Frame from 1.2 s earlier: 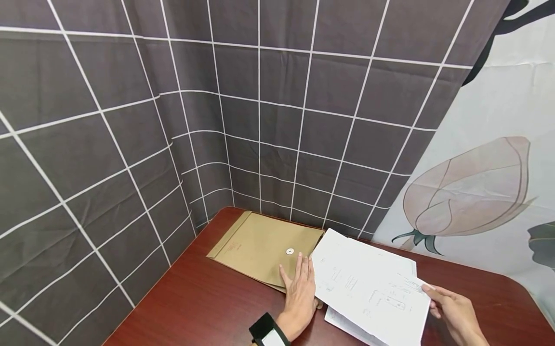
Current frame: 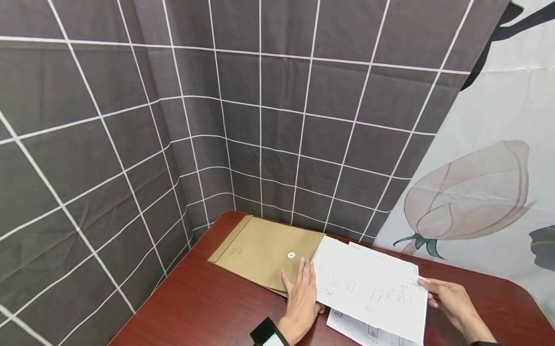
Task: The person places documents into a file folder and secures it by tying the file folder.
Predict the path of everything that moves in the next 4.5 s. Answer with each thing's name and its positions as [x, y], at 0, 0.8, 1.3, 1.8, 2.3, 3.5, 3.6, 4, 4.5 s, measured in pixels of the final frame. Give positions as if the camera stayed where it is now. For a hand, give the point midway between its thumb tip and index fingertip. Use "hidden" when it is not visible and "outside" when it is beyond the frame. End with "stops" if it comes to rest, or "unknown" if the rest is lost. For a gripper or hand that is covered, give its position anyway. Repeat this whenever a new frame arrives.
white document sheet with sketches: [369, 287] [363, 282] [358, 279] [354, 278] [352, 276] [351, 272] [351, 273] [348, 273] [343, 275]
right hand: [421, 284] [412, 271] [404, 265] [394, 261] [387, 259] [388, 256] [388, 258] [381, 258] [372, 255]

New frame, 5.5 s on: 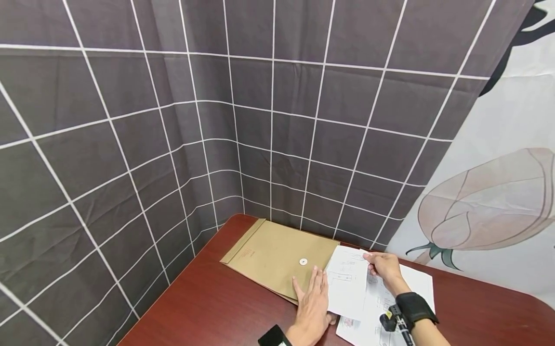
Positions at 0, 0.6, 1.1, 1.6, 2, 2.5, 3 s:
white document sheet with sketches: [347, 281] [344, 284] [341, 283] [339, 283] [337, 280] [334, 270] hidden
right hand: [370, 258] [362, 258] [358, 256] [352, 260] [346, 264] [342, 266] unknown

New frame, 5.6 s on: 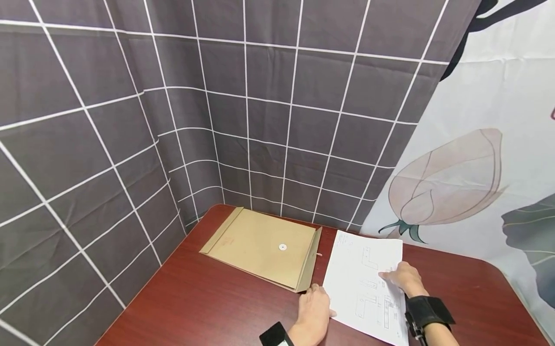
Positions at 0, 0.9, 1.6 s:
white document sheet with sketches: [366, 283] [367, 282] [376, 267]
left hand: [331, 307] [331, 300] [317, 255]
right hand: [396, 276] [406, 280] [433, 277]

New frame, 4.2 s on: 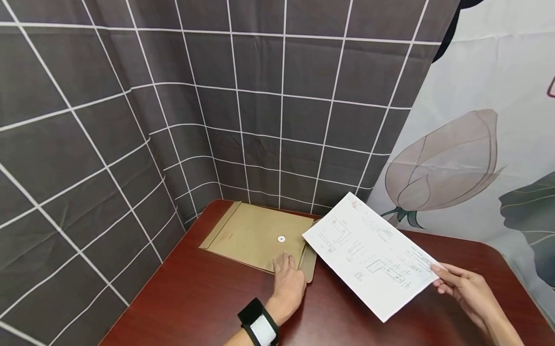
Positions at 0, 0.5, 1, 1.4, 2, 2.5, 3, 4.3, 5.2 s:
white document sheet with sketches: [370, 254] [370, 256] [369, 258] [366, 260] [367, 259] [364, 260] [354, 265] [346, 261] [340, 254]
left hand: [306, 284] [312, 270] [306, 265] [305, 272] [304, 256] [302, 255] [302, 254] [303, 261] [304, 262]
right hand: [439, 268] [437, 268] [435, 270] [429, 272] [432, 271] [428, 273] [411, 275] [397, 264] [378, 241]

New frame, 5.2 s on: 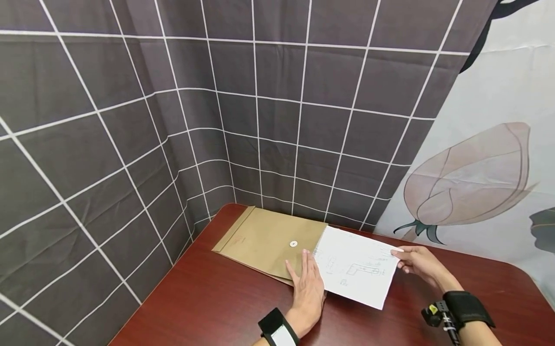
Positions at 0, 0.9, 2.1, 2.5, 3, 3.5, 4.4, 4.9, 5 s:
white document sheet with sketches: [355, 265] [348, 262] [342, 265] [343, 269] [342, 266] [336, 262] [329, 257] [326, 251] [325, 252]
left hand: [317, 271] [321, 276] [323, 280] stops
right hand: [395, 254] [380, 246] [365, 242] [366, 262] [365, 272] [354, 264] [341, 258] [333, 256] [332, 256]

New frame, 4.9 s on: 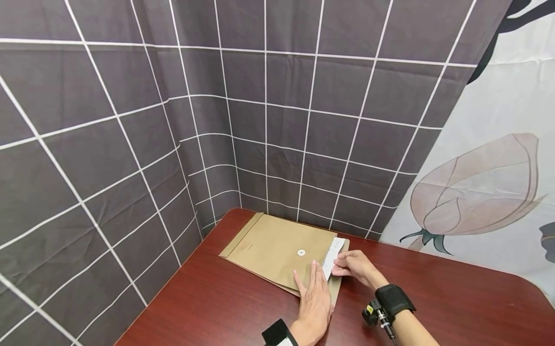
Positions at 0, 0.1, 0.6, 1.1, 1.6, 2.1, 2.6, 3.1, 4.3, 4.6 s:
brown paper file folder with string tie: [280, 252] [280, 252] [282, 253] [283, 254] [283, 254] [286, 256] [292, 260] [301, 267] [319, 282] [319, 282]
left hand: [331, 289] [331, 288] [333, 291] [335, 293] [334, 285] [277, 264] [285, 274] [295, 284] [323, 306] [329, 312]
right hand: [339, 263] [338, 263] [331, 262] [336, 265] [350, 257] [366, 269] [350, 273] [354, 280] [374, 295] [375, 295]

